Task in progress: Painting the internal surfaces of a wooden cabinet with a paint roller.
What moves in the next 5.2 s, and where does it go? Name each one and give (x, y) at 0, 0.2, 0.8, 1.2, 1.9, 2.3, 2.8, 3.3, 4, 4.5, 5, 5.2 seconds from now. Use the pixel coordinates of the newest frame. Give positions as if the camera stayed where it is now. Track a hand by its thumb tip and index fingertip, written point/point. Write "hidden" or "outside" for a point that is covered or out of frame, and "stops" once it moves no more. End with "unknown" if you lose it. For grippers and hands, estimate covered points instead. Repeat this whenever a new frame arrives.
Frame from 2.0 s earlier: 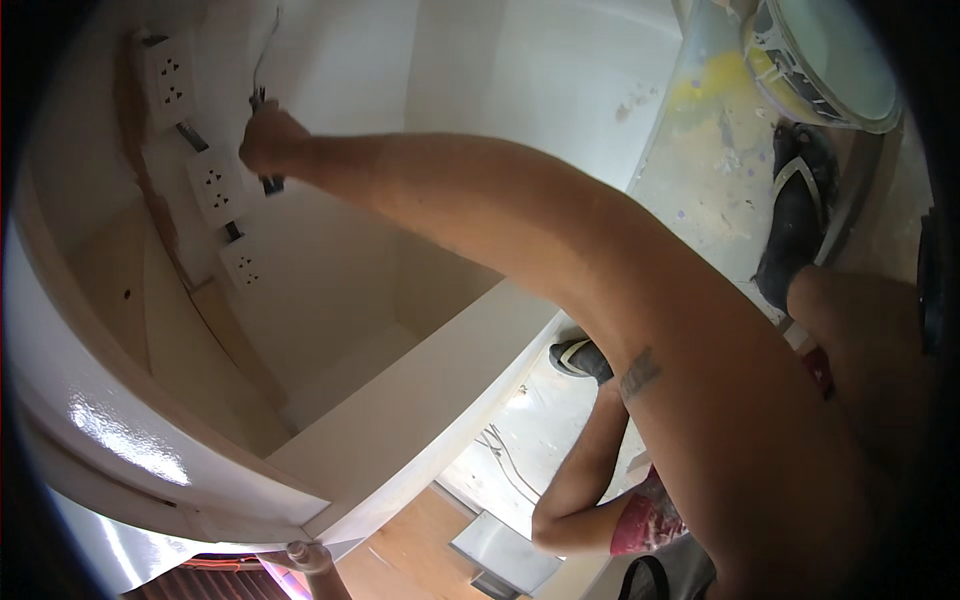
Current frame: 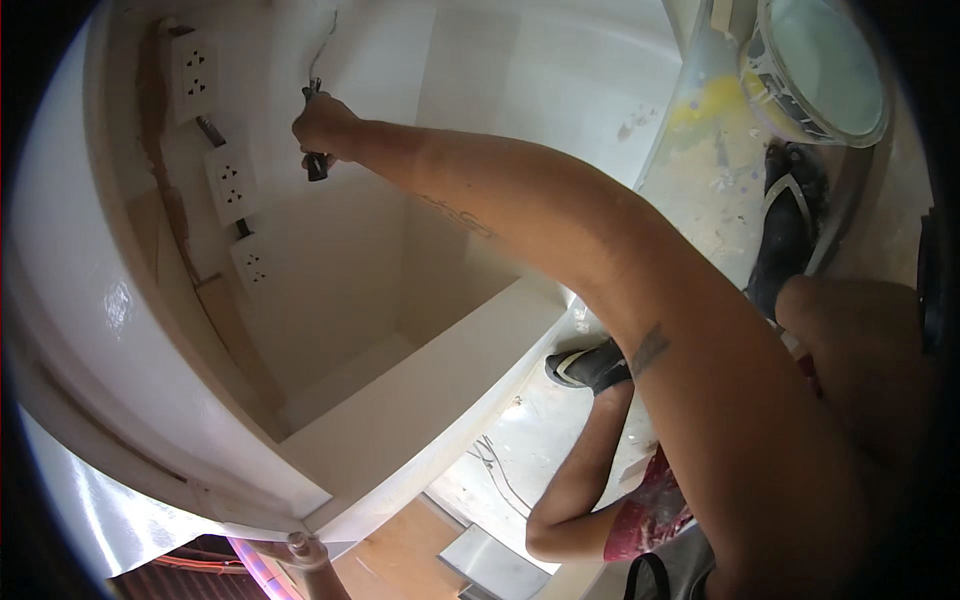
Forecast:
mini paint roller with black handle: (312, 82) (330, 164) (308, 197) (294, 172) (299, 165) (323, 196) (340, 126) (356, 209) (330, 237) (337, 170) (323, 303) (333, 232)
left hand: (281, 535)/(218, 510) (282, 535)/(216, 510) (279, 540)/(215, 514) (282, 555)/(235, 519) (282, 549)/(229, 522) (281, 542)/(220, 516) (275, 539)/(220, 513) (279, 549)/(226, 519) (279, 541)/(225, 516) (295, 533)/(230, 525) (278, 528)/(246, 528) (282, 548)/(242, 546)
right hand: (297, 148)/(308, 153) (336, 217)/(344, 208) (306, 238)/(309, 209) (303, 231)/(308, 208) (307, 211)/(318, 194) (321, 239)/(336, 242) (330, 188)/(343, 190) (355, 224)/(374, 226) (325, 250)/(337, 247) (345, 168)/(347, 170) (326, 309)/(335, 304) (330, 232)/(342, 228)

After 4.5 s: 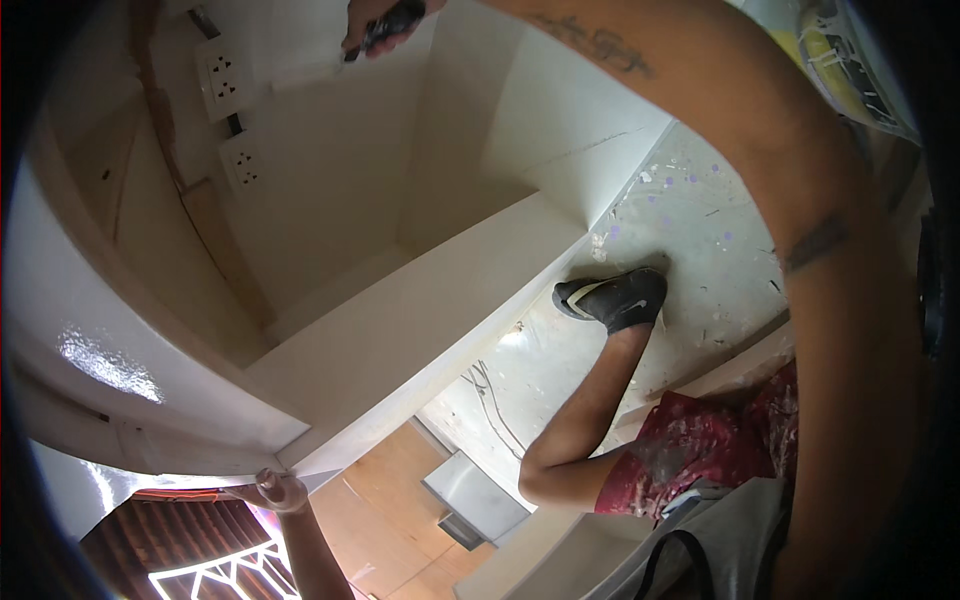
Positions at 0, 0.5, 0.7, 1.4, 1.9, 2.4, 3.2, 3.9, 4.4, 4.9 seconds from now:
mini paint roller with black handle: (345, 58) (321, 207) (336, 127) (339, 164) (358, 75) (358, 206) outside (390, 36) (383, 98) (526, 145)
left hand: (274, 466)/(207, 460) (259, 458)/(225, 461) (264, 480)/(223, 479) (263, 458)/(237, 464) (253, 473)/(208, 444) (259, 476)/(203, 447) (254, 463)/(186, 431) (252, 449)/(185, 411) (252, 451)/(185, 419) (274, 420)/(220, 380)
right hand: (354, 57)/(357, 59) (324, 215)/(333, 209) (332, 127)/(346, 123) (342, 168)/(341, 167) (357, 69)/(372, 75) (362, 213)/(376, 216) outside (384, 56)/(391, 64) (373, 123)/(380, 108) (557, 193)/(567, 174)

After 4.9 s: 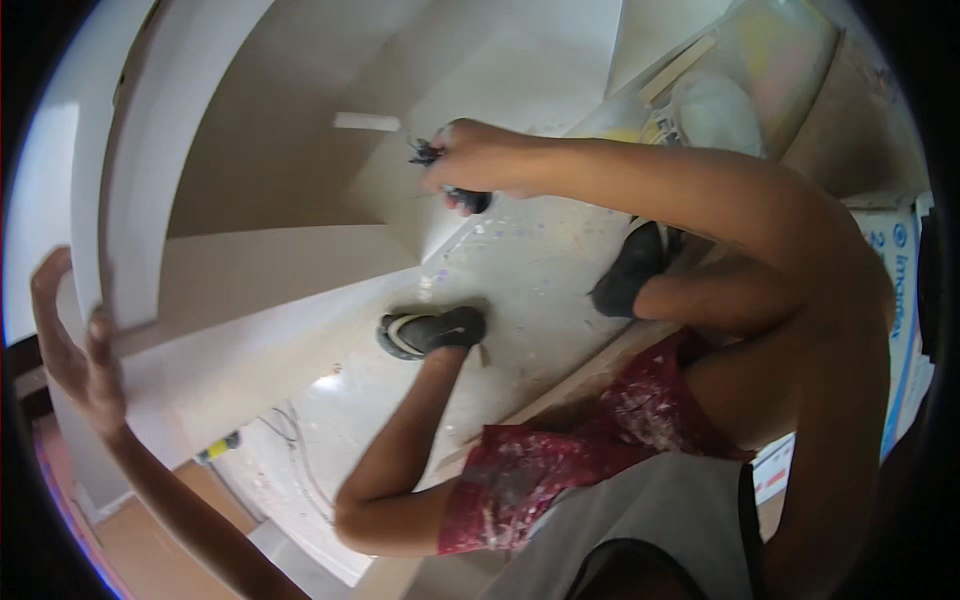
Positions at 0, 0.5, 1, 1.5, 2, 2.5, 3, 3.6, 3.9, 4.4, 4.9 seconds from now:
mini paint roller with black handle: (415, 148) (363, 46) (319, 140) (767, 210) (756, 155) (741, 152) (754, 158) (760, 160) stops
left hand: (110, 322)/(69, 262) (391, 302)/(409, 293) (242, 325)/(251, 300) (176, 420)/(163, 390) (472, 380)/(466, 356) (475, 365)/(467, 339) (463, 367)/(461, 346) (461, 373)/(457, 345) (471, 374)/(466, 350) (470, 375)/(469, 350) (467, 366)/(464, 342)
right hand: (428, 188)/(437, 182) (352, 44)/(351, 47) (323, 167)/(326, 160) (802, 252)/(793, 215) (781, 191)/(783, 185) (764, 171)/(764, 166) (769, 175)/(766, 161) (781, 178)/(776, 164) (781, 184)/(776, 170) (779, 176)/(774, 164) (784, 180)/(779, 160)

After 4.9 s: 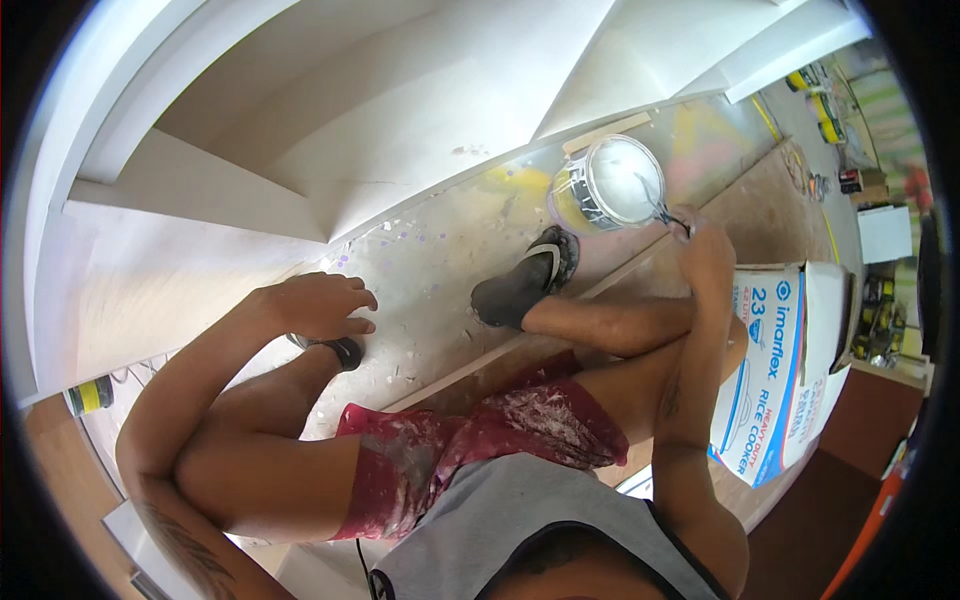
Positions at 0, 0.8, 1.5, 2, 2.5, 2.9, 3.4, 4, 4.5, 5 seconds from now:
mini paint roller with black handle: (660, 211) (661, 216) (664, 207) (661, 207) (672, 204) (667, 212) (675, 220) (566, 230) (517, 172) (443, 74)
left hand: (366, 333)/(364, 314) (365, 335)/(360, 315) (467, 268)/(444, 276) (493, 174)/(470, 196) (477, 174)/(458, 191) (481, 171)/(463, 190) (422, 213)/(419, 215) (309, 294)/(308, 295) (307, 329)/(304, 316) (297, 363)/(308, 352)
right hand: (681, 225)/(681, 210) (678, 227)/(682, 210) (682, 227)/(685, 212) (686, 224)/(684, 208) (698, 229)/(698, 212) (694, 236)/(692, 217) (697, 250)/(696, 235) (602, 269)/(592, 260) (543, 208)/(544, 181) (458, 101)/(464, 88)

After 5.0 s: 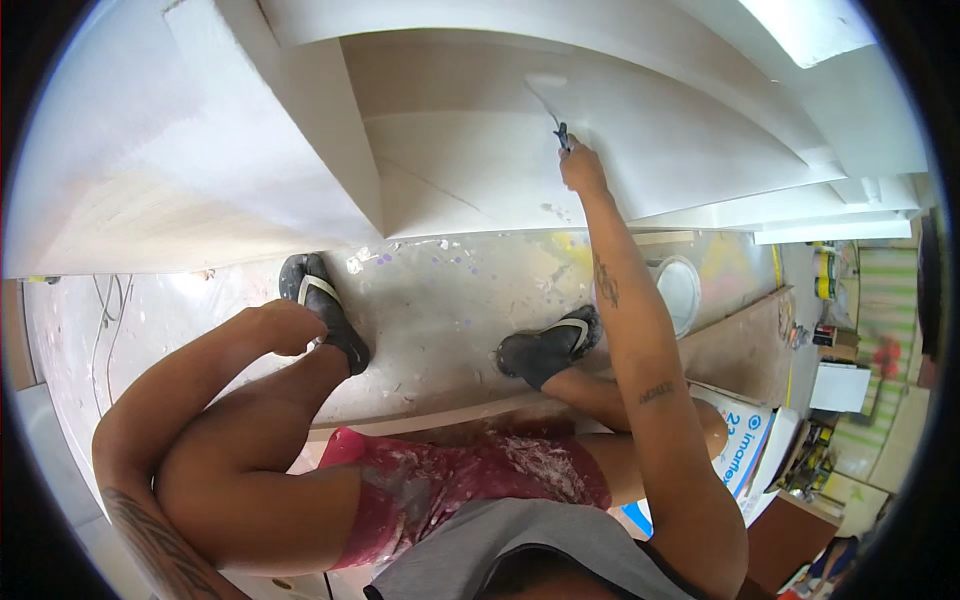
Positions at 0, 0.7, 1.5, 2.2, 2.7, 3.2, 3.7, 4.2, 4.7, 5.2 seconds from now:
mini paint roller with black handle: (557, 123) (574, 146) (545, 187) (518, 276) (498, 89) (542, 286) (584, 194) (567, 100) (592, 261) (570, 104)
left hand: (300, 348)/(313, 340) (305, 353)/(314, 346) (313, 360)/(326, 348) (318, 356)/(313, 348) (326, 351)/(328, 348) (337, 348)/(338, 343) (333, 348)/(334, 336) (329, 361)/(331, 340) (323, 364)/(325, 337) (325, 371)/(326, 339)
right hand: (559, 156)/(567, 145) (576, 172)/(580, 172) (549, 224)/(553, 216) (522, 320)/(534, 293) (503, 120)/(502, 125) (550, 326)/(557, 301) (590, 222)/(593, 210) (568, 108)/(566, 108) (600, 291)/(603, 274) (578, 122)/(577, 125)

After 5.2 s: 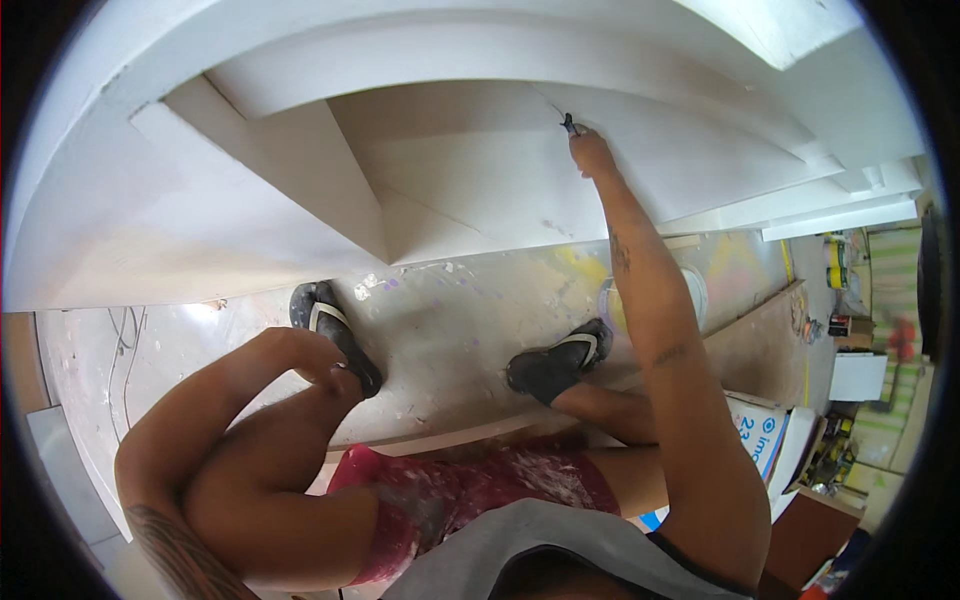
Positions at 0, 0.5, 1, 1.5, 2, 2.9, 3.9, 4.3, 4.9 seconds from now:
mini paint roller with black handle: (566, 117) (589, 215) (610, 292) (608, 319) (599, 294) (610, 318) (604, 321) (574, 269) (554, 230)
left hand: (338, 396)/(338, 365) (342, 399)/(338, 363) (388, 351)/(384, 346) (519, 196)/(516, 190) (516, 161)/(522, 141) (527, 156)/(525, 142) (317, 323)/(305, 317) (313, 338)/(309, 326) (300, 329)/(292, 315)
right hand: (575, 135)/(574, 138) (597, 240)/(600, 229) (620, 326)/(622, 308) (619, 360)/(622, 340) (608, 339)/(613, 319) (620, 359)/(626, 337) (612, 358)/(616, 339) (574, 313)/(584, 292) (556, 271)/(566, 252)

